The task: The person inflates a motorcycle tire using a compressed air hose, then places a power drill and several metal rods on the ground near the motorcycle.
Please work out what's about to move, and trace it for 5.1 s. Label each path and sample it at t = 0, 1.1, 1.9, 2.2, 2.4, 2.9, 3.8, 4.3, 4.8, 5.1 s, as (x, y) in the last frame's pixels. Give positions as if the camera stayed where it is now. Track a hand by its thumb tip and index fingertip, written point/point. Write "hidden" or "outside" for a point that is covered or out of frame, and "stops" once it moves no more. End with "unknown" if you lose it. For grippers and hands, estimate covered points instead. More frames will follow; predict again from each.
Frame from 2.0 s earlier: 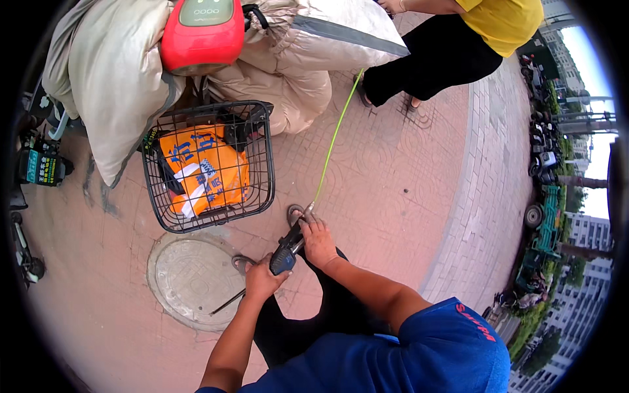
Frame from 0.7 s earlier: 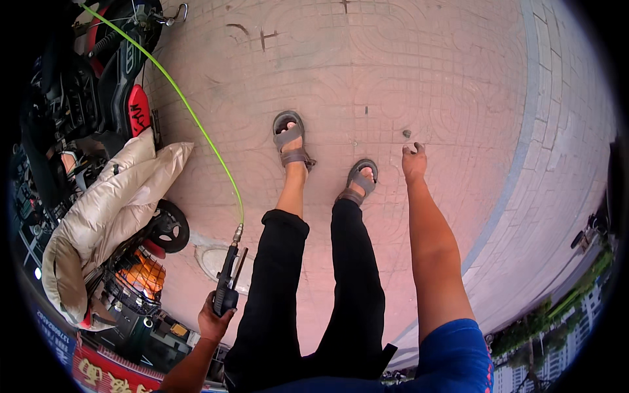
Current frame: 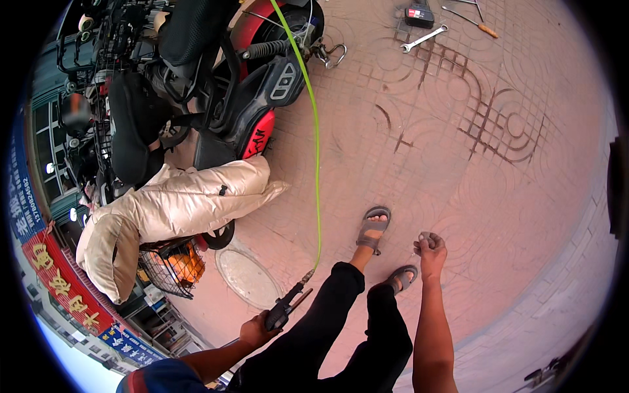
digital tire inflator gun: (279, 313) hidden hidden hidden hidden (290, 279) (342, 167) outside hidden hidden
green air hose: (316, 128) (294, 107) (264, 105) (249, 111) (264, 101) (283, 58) outside outside outside outside
small metal nut: (429, 241) (309, 65) (308, 63) (308, 65) (316, 62) hidden hidden hidden hidden hidden
left hand: (281, 330)/(267, 312) (292, 344)/(285, 333) (280, 334)/(272, 322) (279, 327)/(271, 315) (273, 321)/(266, 309) (292, 308)/(271, 291) (378, 206)/(323, 188) outside outside outside
right hand: (424, 234)/(428, 230) (309, 61)/(314, 62) (307, 64)/(308, 69) (305, 64)/(306, 71) (312, 63)/(314, 68) (301, 69)/(313, 44) outside unknown

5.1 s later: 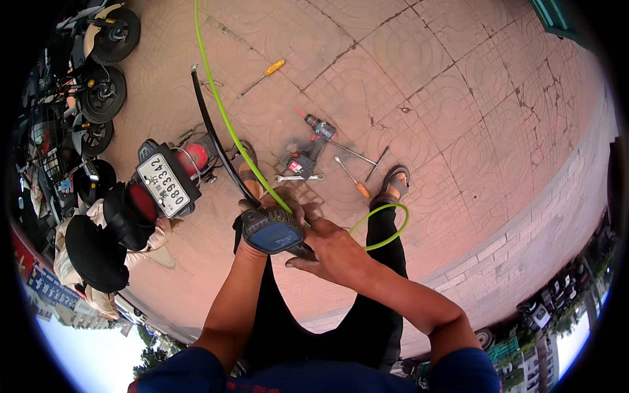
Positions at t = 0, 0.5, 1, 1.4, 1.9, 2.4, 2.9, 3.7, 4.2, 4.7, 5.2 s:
digital tire inflator gun: (273, 233) (257, 225) (256, 212) (261, 210) (252, 207) (237, 202) (209, 200) (202, 215) (215, 208) (241, 209) (244, 209)
green air hose: (241, 149) (243, 151) (249, 144) (258, 147) (257, 141) (255, 115) (232, 100) (217, 89) (232, 110) (254, 119) (264, 86)
silver combination wrench: (300, 178) (300, 178) (300, 178) (300, 178) (300, 178) (308, 190) (253, 71) (207, 75) (260, 88) (333, 137) (329, 128)
T-handle socket wrench: (361, 157) (361, 157) (351, 168) (341, 180) (313, 193) (324, 200) (270, 77) (211, 78) (269, 95) (341, 146) (342, 135)
orange-handled pry tool: (354, 179) (354, 179) (354, 179) (353, 175) (323, 191) (304, 136) (282, 74) (287, 94) (291, 108) (323, 173) (330, 168)
yellow-handled screwdriver: (265, 76) (265, 76) (265, 76) (265, 76) (265, 76) (265, 76) (269, 70) (281, 91) (289, 106) (320, 174) (329, 171)
red-handled pliers: (209, 86) (209, 86) (209, 86) (209, 86) (209, 86) (209, 86) (209, 86) (208, 88) (260, 106) (321, 146) (322, 140)
left hand: (249, 197)/(289, 202) (249, 196)/(265, 204) (253, 179)/(263, 198) (258, 177)/(268, 197) (257, 175)/(262, 198) (247, 168)/(248, 190) (221, 163)/(225, 187) (212, 180)/(223, 190) (225, 171)/(232, 192) (250, 172)/(255, 196) (258, 167)/(260, 190)
right hand: (294, 259)/(298, 232) (329, 181)/(330, 176) (363, 183)/(366, 176) (351, 193)/(357, 188) (314, 195)/(311, 188) (327, 202)/(333, 198) (274, 74)/(272, 70) (218, 79)/(219, 77) (277, 102)/(281, 95) (325, 154)/(336, 156) (326, 147)/(330, 152)

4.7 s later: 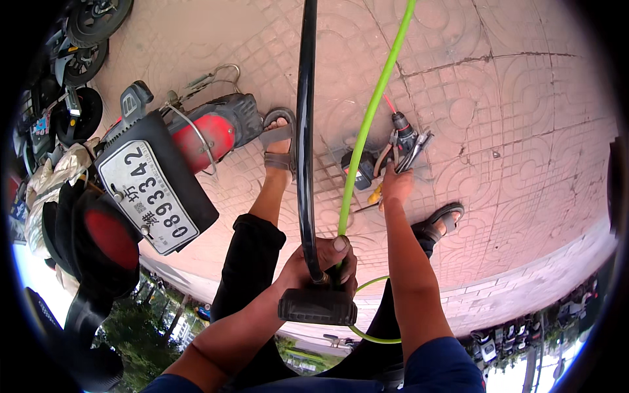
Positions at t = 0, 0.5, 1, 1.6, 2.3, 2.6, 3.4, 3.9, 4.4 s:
digital tire inflator gun: (317, 307) (323, 306) outside hidden hidden hidden hidden hidden hidden
green air hose: (366, 126) (439, 89) hidden hidden hidden hidden hidden hidden hidden
cordless power drill: (385, 149) (393, 158) (535, 348) hidden hidden hidden hidden hidden hidden
T-handle socket wrench: (409, 160) (424, 155) (560, 325) hidden hidden hidden hidden hidden hidden
orange-handled pry tool: (385, 195) (405, 199) hidden hidden hidden hidden hidden hidden hidden
yellow-handled screwdriver: (379, 192) (402, 203) (515, 389) hidden hidden hidden hidden hidden hidden
red-handled pliers: (389, 153) (404, 157) (540, 350) hidden hidden hidden hidden hidden hidden
left hand: (341, 237)/(339, 279) (372, 250)/(356, 279) outside unknown
right hand: (390, 164)/(400, 170) (402, 164)/(403, 170) (530, 336)/(531, 329) unknown

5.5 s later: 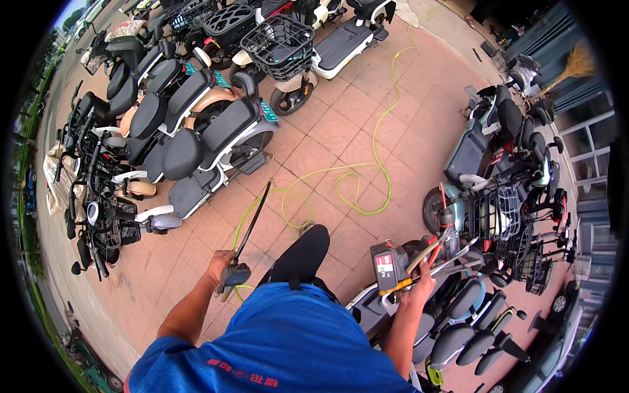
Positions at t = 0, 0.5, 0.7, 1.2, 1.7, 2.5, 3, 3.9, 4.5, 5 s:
digital tire inflator gun: (234, 276) (297, 160) (351, 97) outside outside outside outside outside outside outside
green air hose: (334, 177) (369, 82) (396, 69) (465, 14) (470, 4) outside outside outside outside outside
cordless power drill: (413, 255) (450, 163) (469, 125) (498, 62) (500, 39) outside outside outside outside outside
silver combination wrench: (454, 257) (481, 165) (497, 131) (515, 66) (513, 44) outside outside outside outside outside
T-handle socket wrench: (454, 269) (481, 188) (495, 153) (515, 85) (515, 58) (489, 11) outside outside outside outside
yellow-handled screwdriver: (401, 285) (441, 191) (463, 147) (500, 74) (502, 47) (475, 0) outside outside outside outside
red-handled pliers: (429, 253) (457, 179) (473, 147) (497, 85) (501, 59) (482, 13) (478, 2) outside outside outside
left hand: (238, 258)/(234, 262) (323, 132)/(307, 147) (371, 77)/(358, 88) outside outside outside outside outside outside outside
right hand: (422, 261)/(422, 256) (454, 192)/(451, 191) (470, 157)/(467, 158) (496, 91)/(496, 92) (500, 62)/(499, 64) (483, 16)/(482, 17) (479, 4)/(479, 5) outside outside outside

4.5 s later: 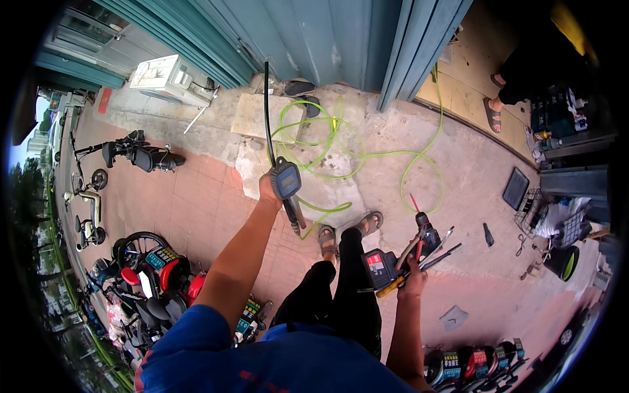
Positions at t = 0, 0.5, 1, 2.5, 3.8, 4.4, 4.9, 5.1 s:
digital tire inflator gun: (286, 182) (259, 166) (269, 160) (335, 143) (373, 163) (373, 106) (349, 114) (357, 118)
green air hose: (319, 138) (322, 132) (309, 144) (330, 107) (338, 142) (332, 126) (336, 129) (338, 138)
cordless power drill: (401, 255) (373, 210) (353, 198) (345, 170) stops
silver combination wrench: (439, 245) (398, 204) (371, 198) (356, 186) stops
T-handle socket wrench: (436, 259) (396, 208) (363, 199) hidden (355, 201) stops
yellow-handled screwdriver: (394, 285) (370, 227) (346, 206) hidden (345, 205) stops
red-handled pliers: (412, 252) (380, 210) (360, 199) hidden (352, 185) (352, 185) (356, 192) (357, 195)
left hand: (273, 166)/(283, 165) (258, 149)/(262, 155) (269, 145)/(276, 146) (331, 115)/(331, 116) (335, 154)/(334, 155) (352, 129)/(347, 127) (365, 148)/(363, 135) (356, 168)/(360, 158)
right hand: (411, 255)/(410, 254) (379, 213)/(380, 217) (358, 200)/(360, 200) (333, 103)/(328, 101) (362, 171)/(371, 172) (377, 120)/(379, 115) (354, 121)/(354, 119) (377, 111)/(382, 110)

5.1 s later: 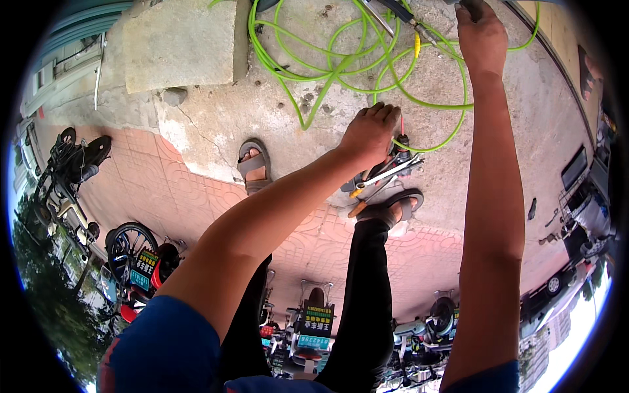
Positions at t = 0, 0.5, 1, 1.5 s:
cordless power drill: (381, 167) (372, 165) (360, 106) (354, 100)
silver combination wrench: (391, 171) (395, 169) (368, 79) (364, 83)
T-handle socket wrench: (381, 187) (383, 182) (357, 157) (351, 145)
orange-handled pry tool: (364, 203) (363, 205) (359, 168) (358, 163)
yellow-handled screwdriver: (362, 189) (364, 190) (373, 163) (384, 131)
red-handled pliers: (380, 163) (381, 162) (353, 90) (348, 96)
left hand: (389, 133)/(398, 107) (325, 176)/(316, 170) (342, 143)/(336, 133) (186, 247)/(189, 243)
right hand: (460, 4)/(468, 4) (409, 171)/(398, 167) (383, 110)/(386, 108) (402, 261)/(406, 261)

